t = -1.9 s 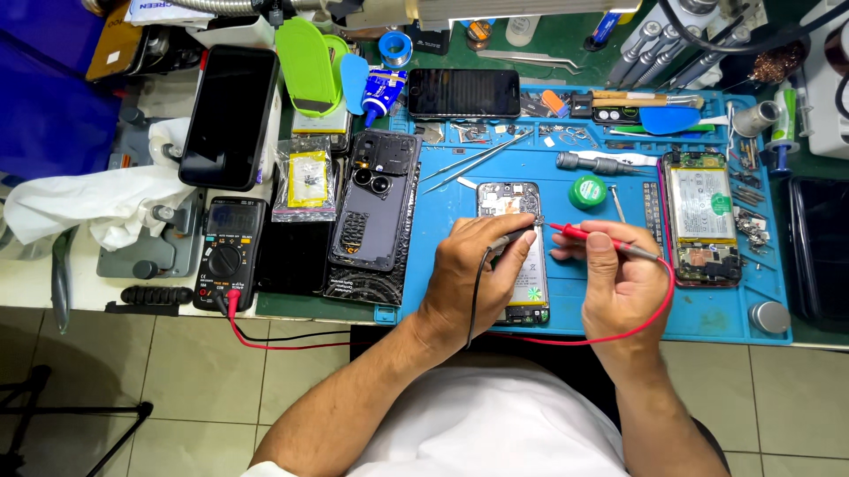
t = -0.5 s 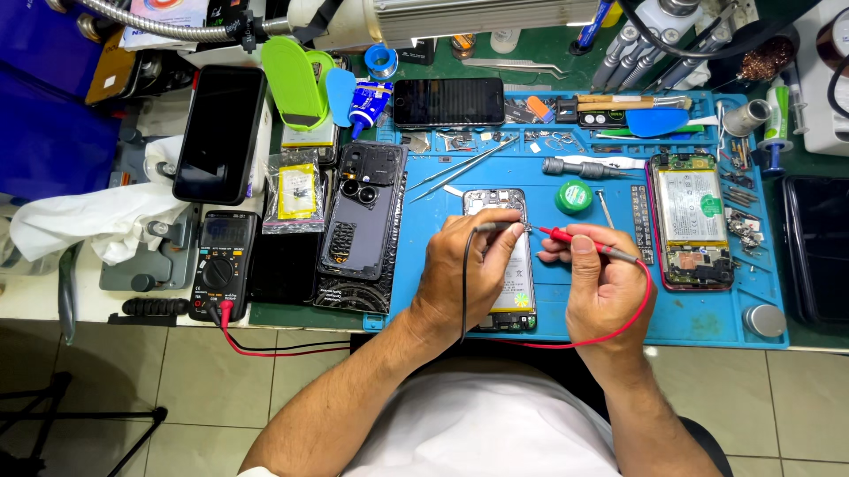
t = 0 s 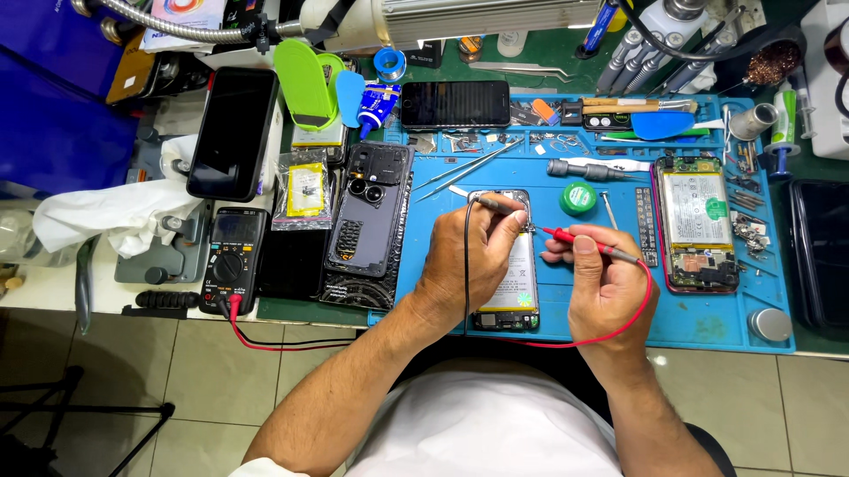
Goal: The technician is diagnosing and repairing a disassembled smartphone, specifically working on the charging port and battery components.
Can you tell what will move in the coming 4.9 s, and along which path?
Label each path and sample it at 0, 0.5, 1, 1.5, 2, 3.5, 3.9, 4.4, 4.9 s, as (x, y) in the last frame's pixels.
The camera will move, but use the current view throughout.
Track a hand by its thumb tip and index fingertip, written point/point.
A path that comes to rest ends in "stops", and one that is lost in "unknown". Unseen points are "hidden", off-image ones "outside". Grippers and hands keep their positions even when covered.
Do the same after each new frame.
black multimeter probe: (499, 208) (500, 196) (505, 199) (503, 201) (501, 200) (255, 366) hidden hidden hidden
red multimeter probe: (584, 242) (576, 243) (581, 238) (575, 242) (571, 246) (275, 359) hidden hidden hidden
left hand: (518, 209)/(523, 208) (519, 210)/(520, 214) (518, 219)/(517, 220) (518, 220)/(515, 221) (517, 223)/(515, 223) (288, 424)/(279, 381) (541, 304)/(472, 251) (510, 305)/(500, 243) (506, 308)/(499, 237)
right hand: (586, 238)/(570, 233) (577, 232)/(567, 232) (602, 235)/(589, 228) (597, 236)/(581, 231) (593, 239)/(578, 234) (549, 328)/(549, 306) (562, 343)/(531, 319) (615, 362)/(595, 349) (845, 442)/(822, 455)

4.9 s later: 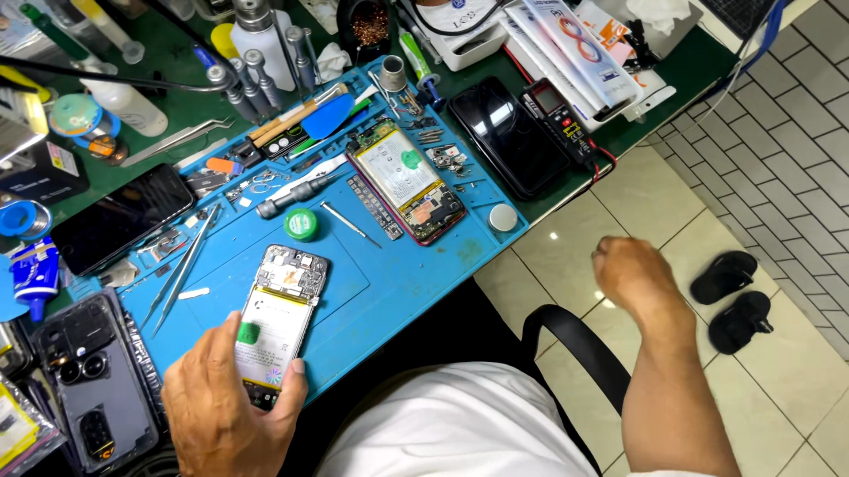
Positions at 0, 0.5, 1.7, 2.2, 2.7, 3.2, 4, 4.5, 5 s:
black power cable: hidden hidden (696, 233) (578, 321) (437, 325) (408, 269) (406, 261) (421, 259) (346, 286)
narrow black battery activation board: (374, 207) (374, 207) (374, 207) (374, 207) (374, 207) (374, 207) (377, 231) (379, 232) (299, 293)
left hand: (294, 364)/(226, 318) (298, 358)/(245, 316) (420, 390)/(417, 354) (516, 363)/(532, 366) (384, 395)/(401, 373) (297, 341)/(199, 332) (276, 354)/(192, 328) (281, 362)/(185, 331) (255, 293)/(248, 302)
right hand: (604, 253)/(603, 269) (649, 158)/(638, 161) (774, 146)/(737, 176) unknown

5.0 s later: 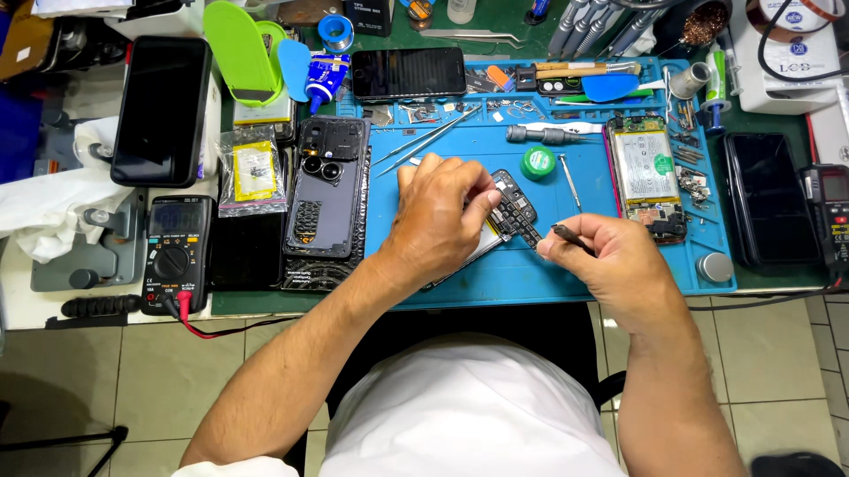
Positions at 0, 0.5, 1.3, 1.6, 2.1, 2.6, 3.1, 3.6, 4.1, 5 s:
opened smartphone with white battery and black frame: (478, 232) (472, 234) (463, 222) (468, 217) stops
black power cable: (574, 240) (561, 252) (552, 256) (551, 257) (552, 261) stops
narrow black battery activation board: (516, 221) (514, 221) (511, 220) (513, 221) (516, 227) (517, 229) (520, 230) (522, 234) stops
left hand: (501, 199)/(488, 203) (495, 190)/(490, 202) (509, 243)/(498, 237) (499, 219)/(491, 228) (497, 223)/(499, 226) (492, 233)/(507, 226) (494, 228)/(511, 223) stops
right hand: (543, 237)/(540, 240) (533, 251)/(541, 231) (537, 257)/(537, 240) (538, 256)/(536, 240) (537, 259)/(541, 244) (542, 261)/(546, 248) stops

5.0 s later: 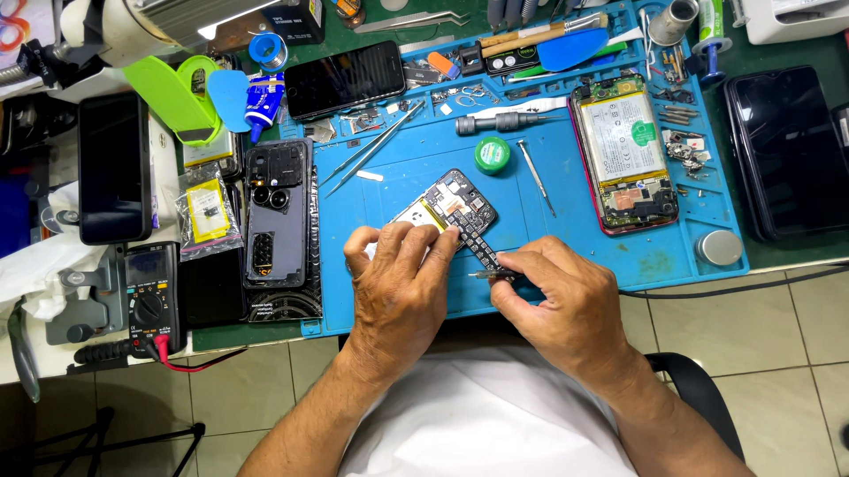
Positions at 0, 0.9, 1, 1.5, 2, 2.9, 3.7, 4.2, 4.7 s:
opened smartphone with white battery and black frame: (424, 223) (426, 223) (425, 223) (419, 231) (427, 224) (418, 232) (412, 240) (399, 232) (398, 227)
black power cable: (507, 276) (507, 276) (508, 276) (516, 279) (510, 276) (507, 273) (544, 261) stops
narrow black battery activation board: (476, 244) (477, 246) (478, 246) (495, 260) (474, 243) (479, 250) (471, 248) (458, 226) (466, 228)
left hand: (441, 241)/(455, 234) (441, 244)/(455, 234) (443, 243)/(458, 236) (473, 254)/(469, 255) (430, 239)/(443, 229) (454, 246)/(462, 247) (427, 271)/(386, 224) (421, 258)/(371, 219) (431, 251)/(426, 215)
right hand: (501, 269)/(501, 262) (500, 268)/(500, 261) (499, 268)/(499, 262) (497, 268)/(500, 264) (499, 269)/(501, 262) (500, 272)/(498, 257) (549, 273)/(540, 252) (541, 260)/(545, 246) (546, 262)/(549, 248)

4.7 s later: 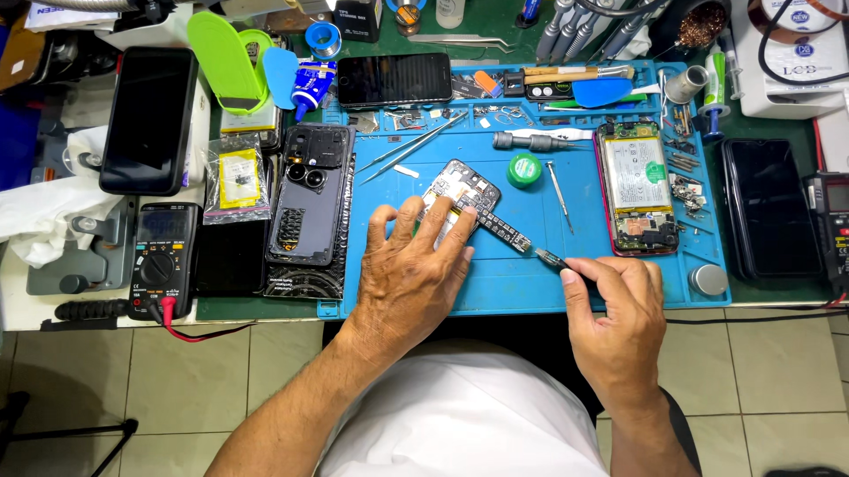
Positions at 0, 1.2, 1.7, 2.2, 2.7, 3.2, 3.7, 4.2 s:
left hand: (468, 247)/(470, 212) (468, 237)/(474, 211) (467, 238)/(473, 211) (469, 235)/(473, 209) (466, 233)/(474, 209) (465, 236)/(468, 211) (458, 236)/(460, 210) (410, 231)/(414, 207)
right hand: (568, 272)/(572, 260) (558, 266)/(563, 260) (557, 265)/(561, 261) (555, 263)/(556, 249) (552, 258)/(554, 246) (549, 274)/(566, 243) (544, 248)/(552, 229) (513, 175)/(520, 145)

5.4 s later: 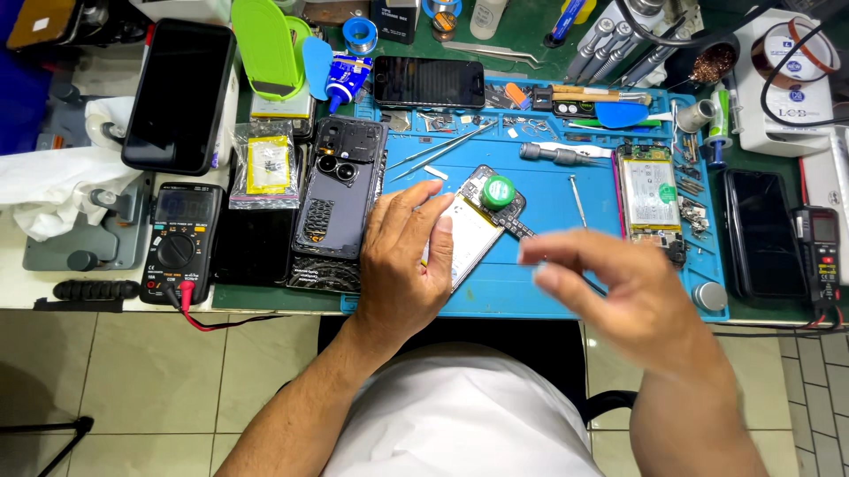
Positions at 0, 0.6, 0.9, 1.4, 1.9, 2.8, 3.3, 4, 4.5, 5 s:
left hand: (442, 219)/(450, 195) (413, 328)/(416, 327) (407, 332)/(405, 324) (414, 326)/(402, 309) (413, 325)/(405, 311) (454, 398)/(466, 377) (219, 81)/(136, 32) (323, 116)/(263, 81) (460, 254)/(438, 221) (442, 243)/(429, 219)
right hand: (542, 276)/(524, 256) (508, 328)/(517, 313) (501, 309)/(512, 284) (506, 315)/(519, 297) (508, 301)/(522, 291) (511, 301)/(518, 276) (512, 298)/(520, 279) (511, 297)/(521, 276) (514, 289)/(522, 268) (529, 309)/(536, 292)

